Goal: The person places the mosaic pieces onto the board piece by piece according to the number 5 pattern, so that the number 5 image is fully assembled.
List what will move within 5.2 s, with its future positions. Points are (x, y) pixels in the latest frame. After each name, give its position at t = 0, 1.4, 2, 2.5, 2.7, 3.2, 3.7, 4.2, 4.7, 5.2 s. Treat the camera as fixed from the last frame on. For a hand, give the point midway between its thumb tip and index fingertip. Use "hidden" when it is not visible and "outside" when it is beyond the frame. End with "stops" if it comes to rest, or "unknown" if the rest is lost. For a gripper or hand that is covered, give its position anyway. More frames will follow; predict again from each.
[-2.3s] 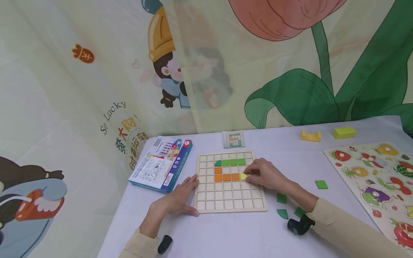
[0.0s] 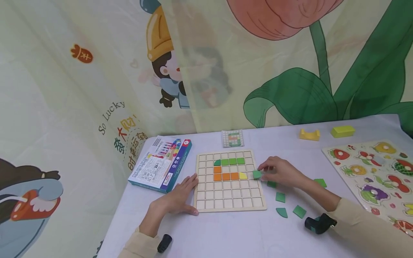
green square tile: (257, 174) (244, 184) stops
green square tile: (272, 184) (272, 184) (271, 183) (269, 182) (259, 184) (245, 192) stops
right hand: (259, 175) (262, 174) (271, 184) (268, 183) (258, 186) (246, 194) (245, 195) (267, 181) (282, 211) (280, 214)

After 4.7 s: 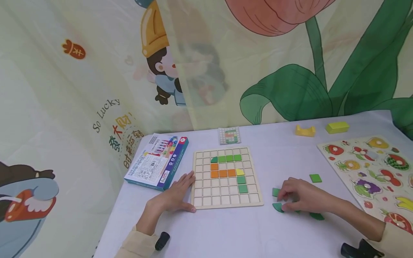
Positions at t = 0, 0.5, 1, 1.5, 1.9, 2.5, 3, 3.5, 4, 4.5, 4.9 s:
green quarter-circle tile: (277, 207) (277, 206) (262, 195) (244, 197) stops
green square tile: (295, 207) (295, 207) (295, 207) (295, 207) (295, 207) (295, 207) (295, 207) (295, 207) (296, 207) (290, 201) (249, 190)
right hand: (278, 206) (276, 210) (261, 197) (244, 199) (243, 198) (242, 200) (259, 178) (281, 191) (293, 206) (288, 202) (249, 192)

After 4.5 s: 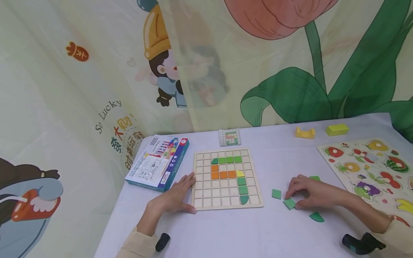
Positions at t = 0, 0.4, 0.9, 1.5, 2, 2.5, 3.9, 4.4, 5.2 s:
green square tile: (290, 203) (250, 191) (235, 199) stops
green square tile: (276, 194) (276, 194) (276, 194) (276, 194) (276, 194) (276, 193) (225, 201) stops
right hand: (288, 204) (249, 194) (235, 202) (236, 203) (261, 188) (272, 195) (223, 204) (223, 204) (280, 199)

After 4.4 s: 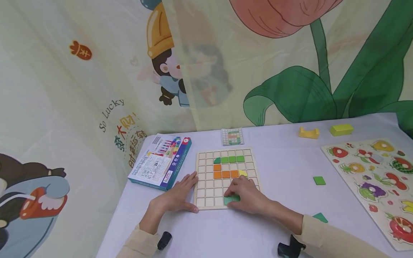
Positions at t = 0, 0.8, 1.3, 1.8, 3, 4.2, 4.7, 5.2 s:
green quarter-circle tile: (320, 217) (320, 217) (319, 217) (316, 214) (272, 196) (219, 200) stops
right hand: (225, 203) (283, 200) (317, 218) (314, 217) (273, 198) (220, 203) (228, 196) (282, 184)

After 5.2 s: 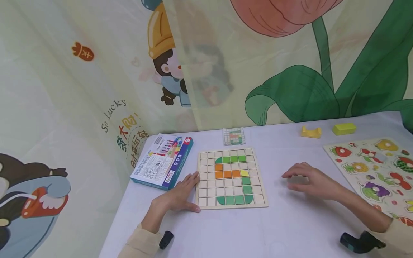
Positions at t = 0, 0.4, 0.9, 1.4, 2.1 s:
bright green square tile: (322, 180) (322, 179) (322, 179) (284, 172) (221, 191)
right hand: (284, 184) (319, 182) (320, 182) (283, 174) (219, 194)

